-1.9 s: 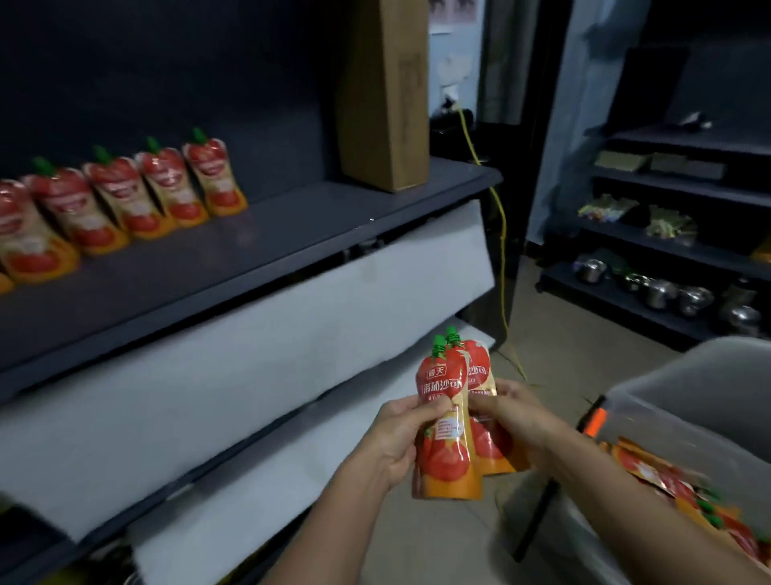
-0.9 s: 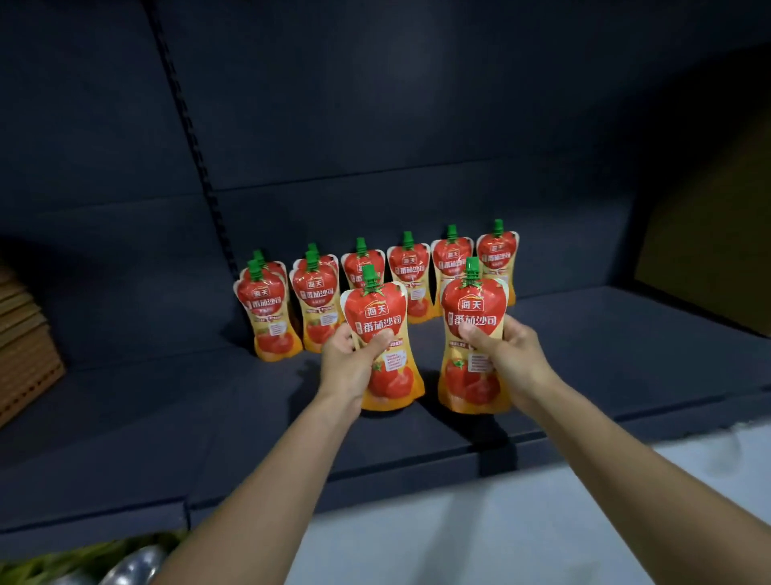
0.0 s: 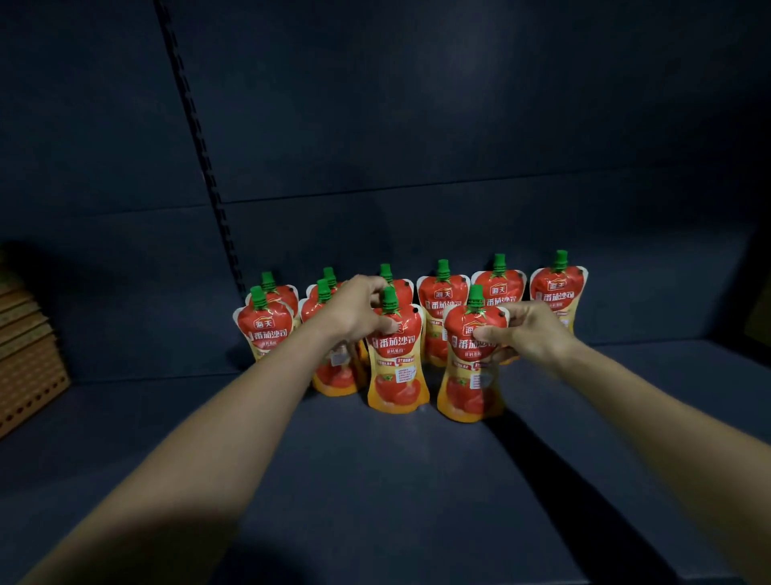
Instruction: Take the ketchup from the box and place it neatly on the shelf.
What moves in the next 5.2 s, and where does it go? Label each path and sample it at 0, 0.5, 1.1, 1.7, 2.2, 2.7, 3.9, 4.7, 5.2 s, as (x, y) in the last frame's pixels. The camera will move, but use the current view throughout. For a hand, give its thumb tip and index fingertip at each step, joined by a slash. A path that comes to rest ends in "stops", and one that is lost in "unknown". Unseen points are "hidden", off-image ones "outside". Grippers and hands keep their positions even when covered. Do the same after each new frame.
red ketchup pouch with green cap: (395, 357) (393, 344) (393, 342) (390, 337) stops
red ketchup pouch with green cap: (472, 362) (455, 339) stops
left hand: (399, 330)/(399, 301) (396, 313)/(398, 292) (396, 313)/(398, 281) (463, 475)/(443, 401) outside unknown
right hand: (473, 334)/(475, 331) (457, 312)/(455, 307) (456, 316)/(462, 296) (503, 490)/(521, 430) outside unknown

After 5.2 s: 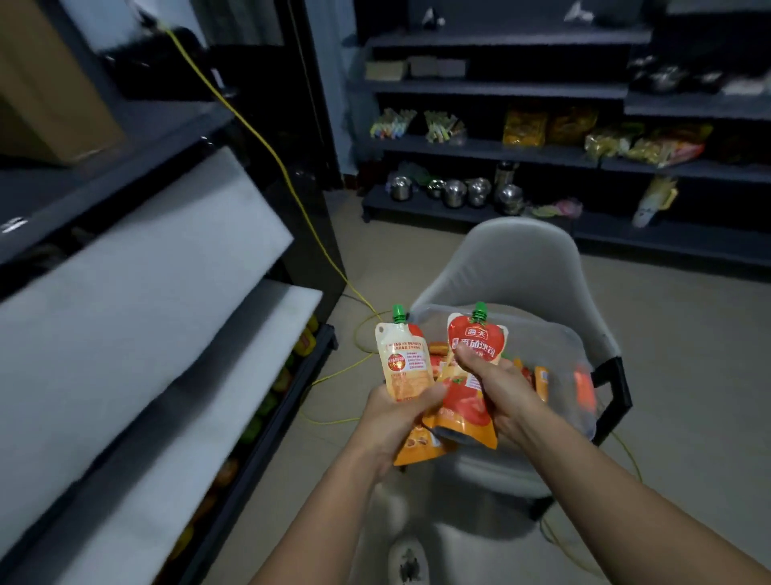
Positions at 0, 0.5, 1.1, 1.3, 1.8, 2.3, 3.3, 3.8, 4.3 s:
red ketchup pouch with green cap: (469, 380) (229, 391) outside outside outside outside outside outside outside
red ketchup pouch with green cap: (411, 388) (113, 466) outside outside outside outside outside outside outside
left hand: (446, 393)/(439, 388) (196, 435)/(193, 414) outside outside outside outside outside outside outside
right hand: (451, 347)/(452, 354) (186, 365)/(209, 361) outside outside outside outside outside outside outside

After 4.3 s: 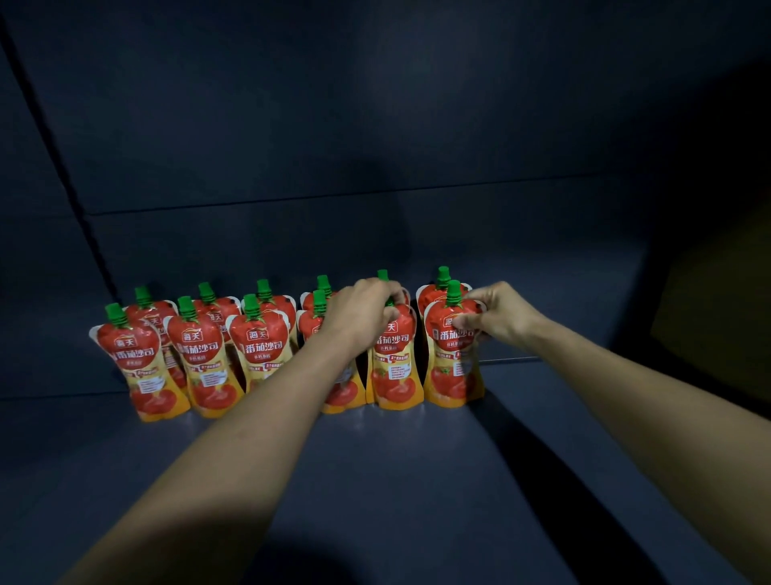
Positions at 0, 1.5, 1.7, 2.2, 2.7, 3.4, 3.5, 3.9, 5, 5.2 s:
left hand: (402, 311)/(402, 302) outside unknown

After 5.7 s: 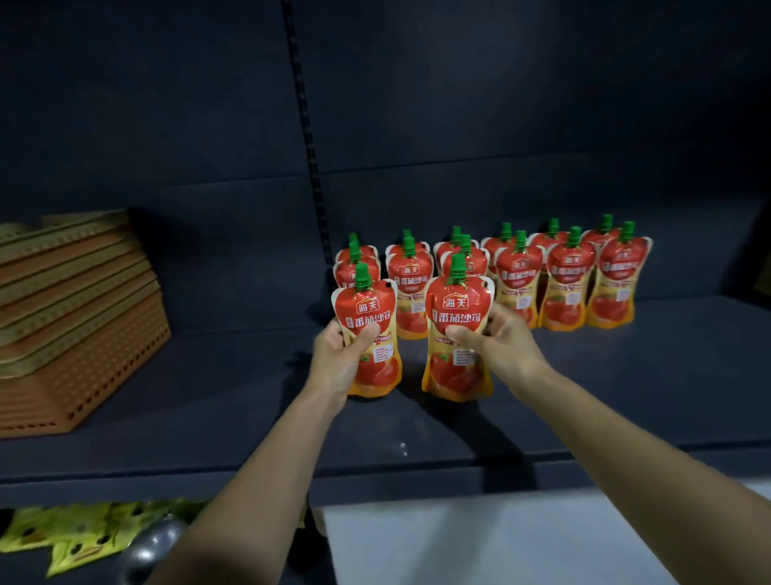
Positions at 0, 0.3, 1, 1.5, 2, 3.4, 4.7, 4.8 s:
red ketchup pouch with green cap: (369, 338) (365, 335) (359, 316) (358, 314) (353, 304) stops
red ketchup pouch with green cap: (458, 337) (436, 335) (414, 312) (410, 310) (416, 315) stops
left hand: (379, 327)/(374, 319) (371, 318)/(368, 303) (362, 299)/(362, 275) (362, 297)/(360, 274) (353, 306)/(323, 264) unknown
right hand: (446, 326)/(451, 305) (433, 317)/(433, 302) (416, 297)/(416, 290) (413, 300)/(414, 288) (418, 316)/(436, 290) unknown

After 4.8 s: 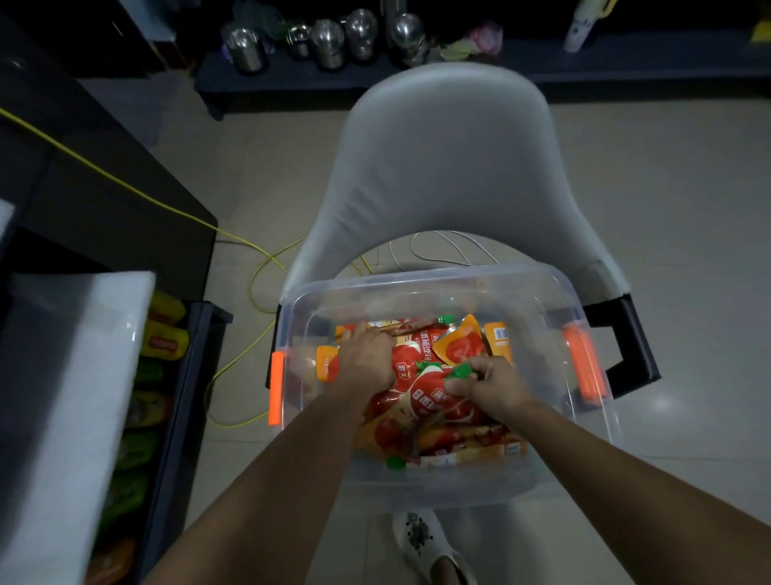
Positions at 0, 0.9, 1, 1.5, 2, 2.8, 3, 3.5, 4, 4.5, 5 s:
red ketchup pouch with green cap: (388, 358) outside hidden hidden hidden hidden hidden hidden hidden hidden hidden
red ketchup pouch with green cap: (413, 406) outside hidden hidden hidden hidden hidden hidden hidden hidden hidden

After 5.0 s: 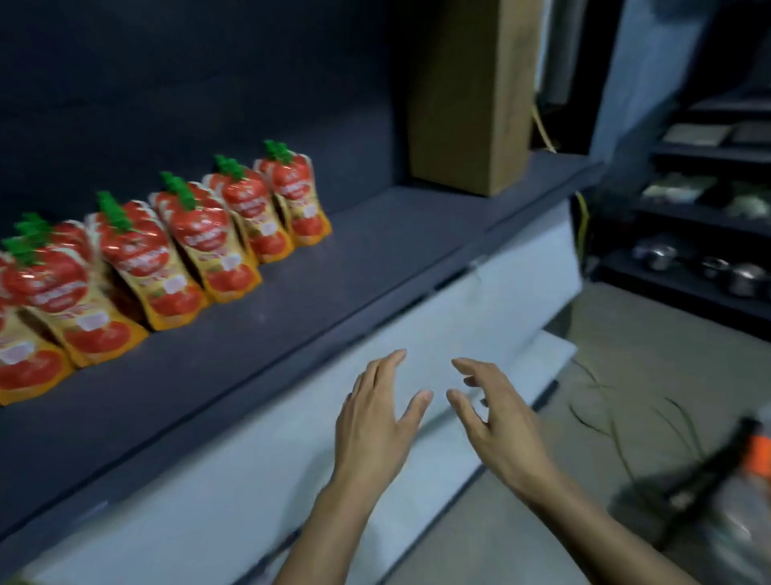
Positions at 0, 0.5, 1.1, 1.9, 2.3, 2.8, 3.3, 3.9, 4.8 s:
red ketchup pouch with green cap: hidden hidden outside outside outside outside (740, 403) (345, 233) (274, 228)
red ketchup pouch with green cap: hidden outside outside outside outside outside (649, 456) (272, 340) (262, 302)
left hand: (429, 388)/(405, 346) outside outside outside outside outside (635, 381)/(667, 426) (250, 295)/(289, 299) (226, 259)/(257, 269)
right hand: (450, 392)/(451, 359) outside outside outside outside outside outside (330, 176)/(334, 179) (251, 189)/(244, 183)

